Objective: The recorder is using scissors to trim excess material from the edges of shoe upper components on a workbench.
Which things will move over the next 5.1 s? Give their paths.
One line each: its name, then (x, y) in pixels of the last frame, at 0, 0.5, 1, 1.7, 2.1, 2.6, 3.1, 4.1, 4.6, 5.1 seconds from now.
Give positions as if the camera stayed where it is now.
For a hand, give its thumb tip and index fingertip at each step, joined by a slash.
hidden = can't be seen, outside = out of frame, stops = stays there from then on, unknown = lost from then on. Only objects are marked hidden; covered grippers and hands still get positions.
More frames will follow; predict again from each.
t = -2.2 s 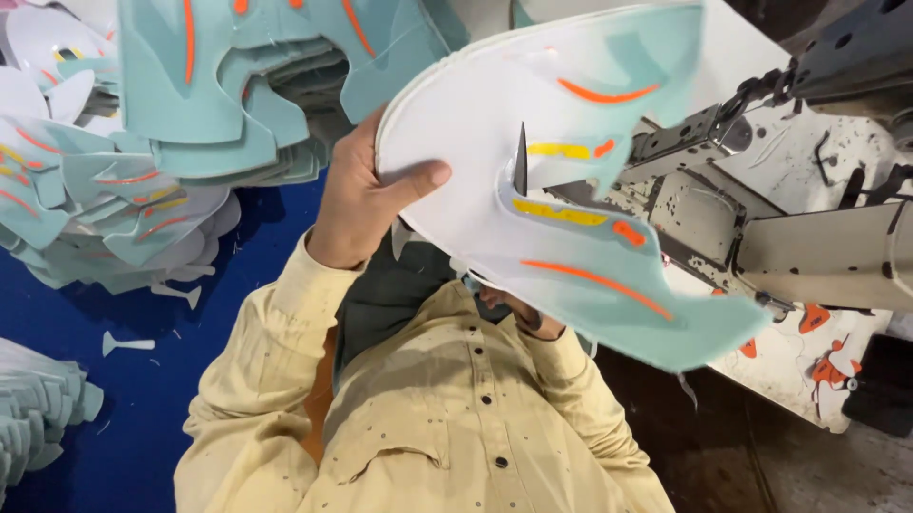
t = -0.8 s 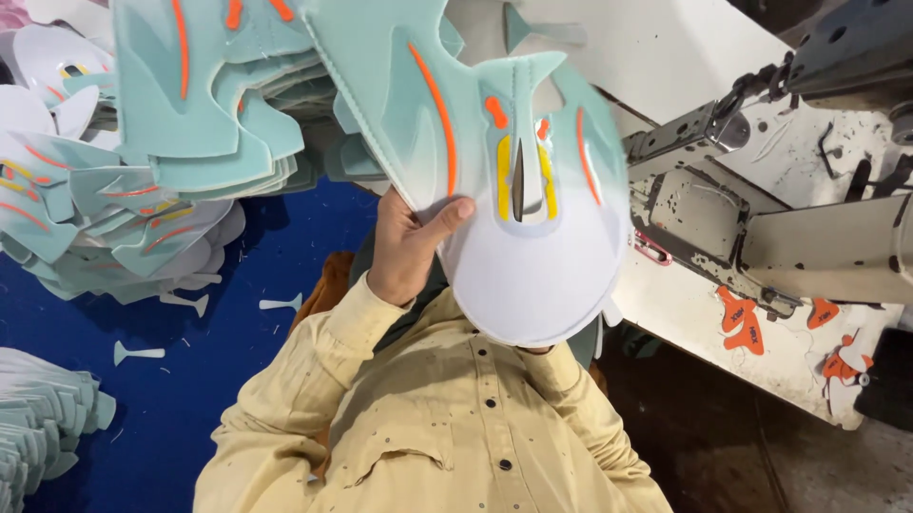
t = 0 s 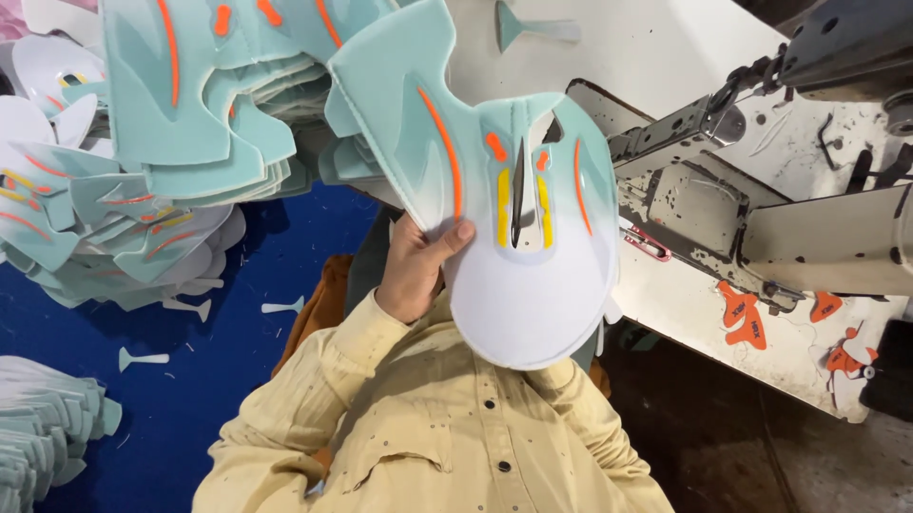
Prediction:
black scissors: (518, 207) (525, 219) (537, 216) (513, 258) (510, 231) (506, 237) (505, 223) (506, 226) (512, 236) (518, 247)
mint and white shoe upper: (499, 197) (507, 226) (512, 241) (360, 142) outside hidden hidden hidden hidden hidden
mint and white shoe upper: (231, 40) (231, 40) (231, 40) (231, 40) (231, 40) (250, 45) (447, 105) (453, 131) (472, 142) (493, 157)
left hand: (466, 230)/(472, 211) (471, 246)/(479, 226) (459, 238)/(470, 203) (297, 183)/(281, 153) (91, 93)/outside (222, 128)/(135, 68) (422, 193)/(415, 159) (438, 214)/(438, 194) (431, 206)/(434, 194) (435, 186)/(434, 171)
right hand: (534, 277)/(505, 257) (546, 280)/(506, 260) (528, 282)/(518, 255) (504, 270)/(501, 268) (495, 272)/(500, 284) (494, 280)/(495, 291) (481, 308)/(476, 283) (486, 297)/(484, 282) (493, 283)/(486, 279) (508, 296)/(512, 301)

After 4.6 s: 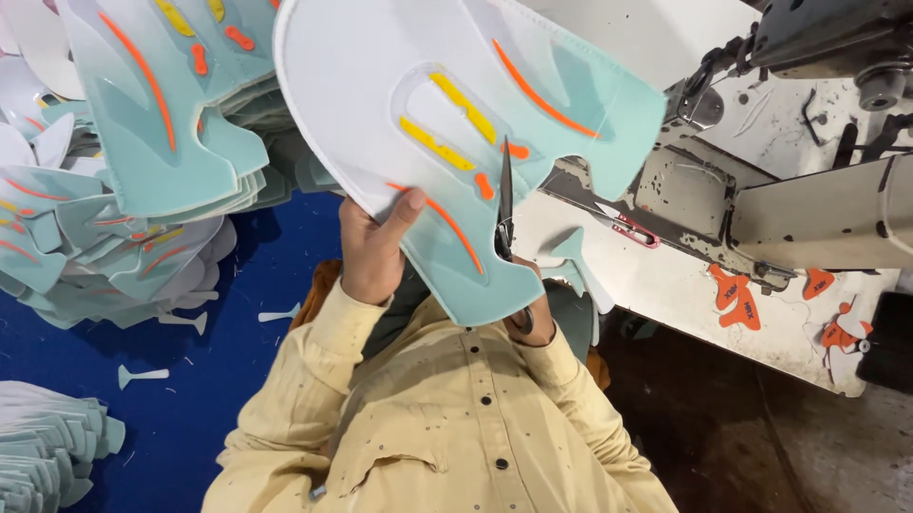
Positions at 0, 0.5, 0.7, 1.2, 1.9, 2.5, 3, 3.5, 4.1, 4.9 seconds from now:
black scissors: (505, 228) (512, 240) (511, 241) (508, 247) (494, 239) (496, 247) (501, 245) (507, 248) (503, 237) (497, 204)
mint and white shoe upper: (456, 135) (478, 150) (482, 151) (488, 159) (476, 170) (461, 154) (483, 172) (487, 189) (477, 178) (486, 190)
left hand: (418, 203)/(422, 190) (421, 183)/(420, 168) (430, 181)/(426, 161) (432, 185)/(429, 161) (436, 185)/(428, 152) (421, 169)/(394, 124) (430, 182)/(415, 132) (438, 203)/(424, 144) (429, 158)/(415, 111) (424, 175)/(419, 128)
right hand: (488, 277)/(482, 273) (503, 289)/(509, 294) (507, 295)/(498, 291) (497, 291)/(502, 293) (496, 288)/(482, 298) (503, 302)/(481, 300) (508, 300)/(481, 296) (489, 291)/(490, 296) (492, 287)/(491, 290) (484, 276)/(479, 259)

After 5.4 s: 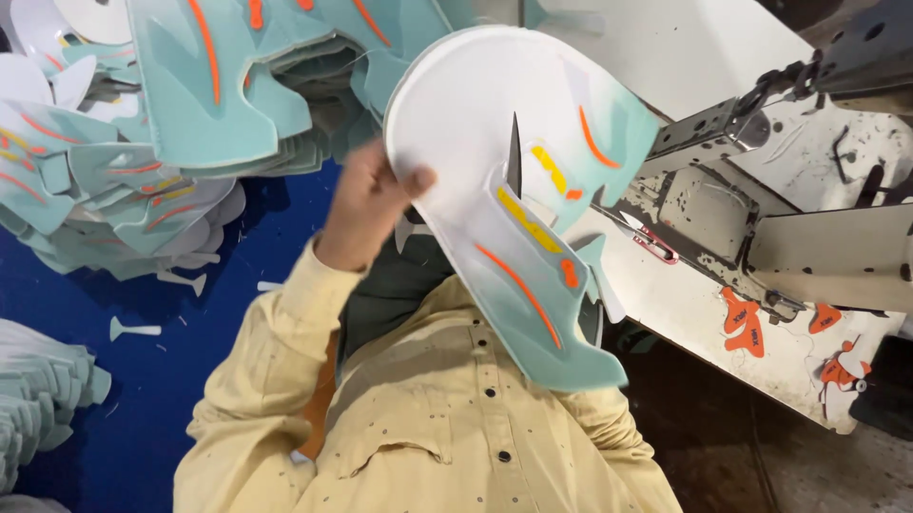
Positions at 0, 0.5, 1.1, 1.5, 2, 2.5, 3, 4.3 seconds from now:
black scissors: (514, 164) (503, 178) (504, 195) (509, 176) (518, 181) (519, 187) (529, 219) (538, 207)
mint and white shoe upper: (521, 200) (540, 196) (531, 191) (536, 145) (513, 160) (502, 172) (509, 217) (511, 236)
left hand: (441, 184)/(440, 154) (432, 183)/(429, 140) (445, 190)/(440, 151) (457, 200)/(455, 154) (468, 205)/(462, 177) (467, 197)/(469, 177) (476, 224)/(481, 200) (467, 215)/(479, 159)
right hand: (504, 271)/(500, 248) (492, 279)/(490, 269) (491, 301)/(495, 265) (502, 293)/(501, 255) (519, 274)/(499, 239) (516, 267)/(498, 235) (531, 279)/(520, 252) (517, 264)/(518, 238)

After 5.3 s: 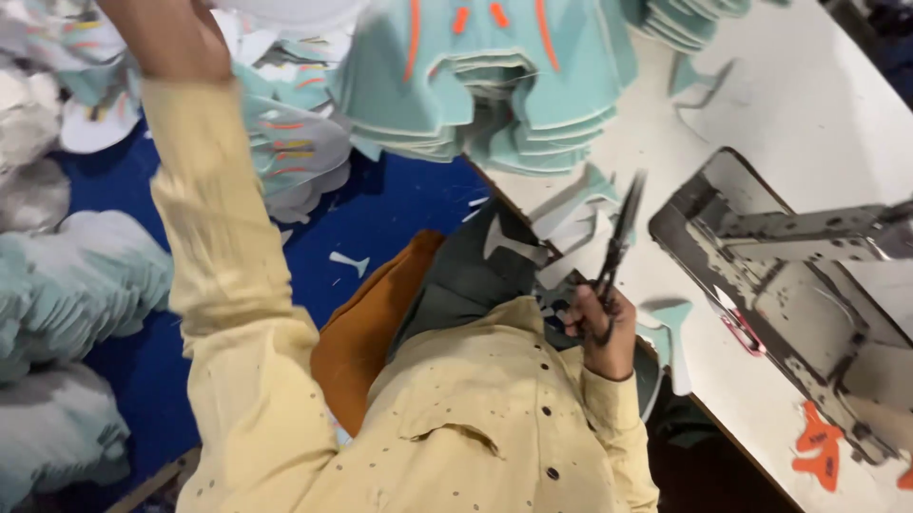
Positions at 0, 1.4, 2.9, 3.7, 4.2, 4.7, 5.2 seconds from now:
black scissors: (612, 259) (611, 237) (641, 281) (625, 288) (615, 283) (609, 284) (608, 276)
mint and white shoe upper: (478, 29) (580, 113) (651, 197) (647, 216) (627, 214) (624, 233) (625, 238)
right hand: (586, 289)/(582, 304) (567, 329)/(567, 304) (612, 330)/(600, 310) (597, 323)/(597, 325) (595, 319)/(572, 329) (575, 321)/(572, 320) (574, 325)/(574, 315)

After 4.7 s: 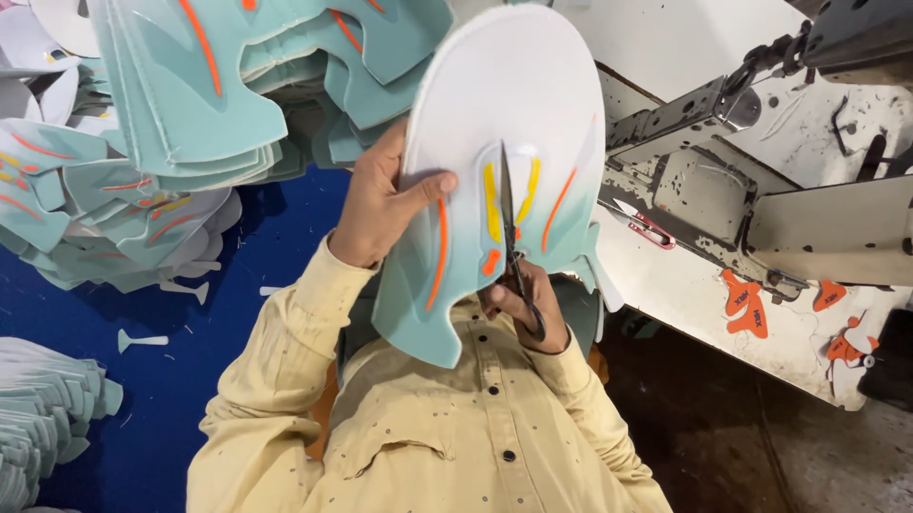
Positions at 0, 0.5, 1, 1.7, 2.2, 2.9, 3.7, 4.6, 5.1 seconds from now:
black scissors: (511, 242) (512, 231) (511, 168) (504, 159) (499, 163) (507, 168) (521, 182) (528, 203) (537, 214)
mint and white shoe upper: (496, 192) (502, 195) (500, 198) (540, 174) (530, 183) (525, 133) (489, 161) (502, 204) (511, 229)
left hand: (456, 177)/(448, 119) (455, 186)/(449, 136) (448, 185)/(444, 135) (431, 198)/(418, 156) (418, 201)/(408, 152) (450, 210)/(444, 155) (454, 196)/(453, 170) (468, 221)/(477, 199) (461, 221)/(466, 194)
right hand: (491, 292)/(490, 290) (498, 290)/(494, 280) (502, 273)/(508, 244) (492, 267)/(494, 256) (483, 280)/(484, 285) (520, 255)/(507, 226) (550, 266)/(531, 243) (542, 250)/(511, 226) (574, 261)/(546, 240)

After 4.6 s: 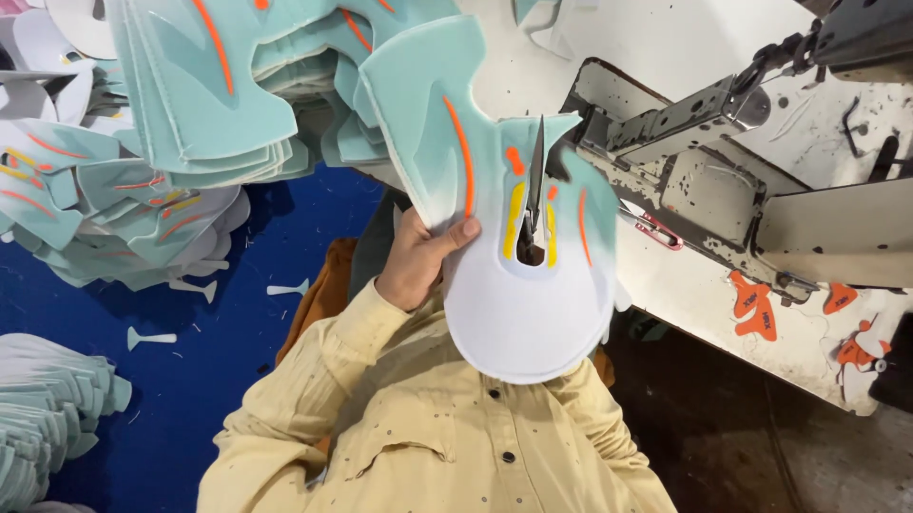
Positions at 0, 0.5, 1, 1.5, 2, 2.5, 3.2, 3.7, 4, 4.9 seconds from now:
black scissors: (532, 211) (540, 222) (533, 217) (536, 289) (523, 219) (525, 230) (524, 208) (521, 214) (526, 231) (523, 239)
mint and white shoe upper: (506, 211) (515, 235) (494, 246) (398, 162) outside hidden hidden hidden hidden hidden
mint and white shoe upper: (250, 29) (250, 29) (250, 29) (250, 29) (250, 29) (270, 0) (482, 120) (488, 116) (507, 134) (524, 149)
left hand: (472, 227)/(482, 206) (465, 227)/(471, 201) (445, 224)/(464, 186) (329, 166)/(307, 125) (133, 57)/(32, 5) (245, 64)/outside (439, 196)/(434, 173) (437, 191)/(435, 165) (453, 199)/(453, 179) (452, 172)/(451, 147)
right hand: (546, 257)/(514, 234) (577, 268)/(549, 247) (576, 271)/(561, 255) (514, 258)/(510, 254) (503, 258)/(507, 270) (505, 268)/(506, 279) (490, 301)/(480, 282) (507, 292)/(506, 260) (505, 266)/(501, 256) (512, 284)/(513, 281)

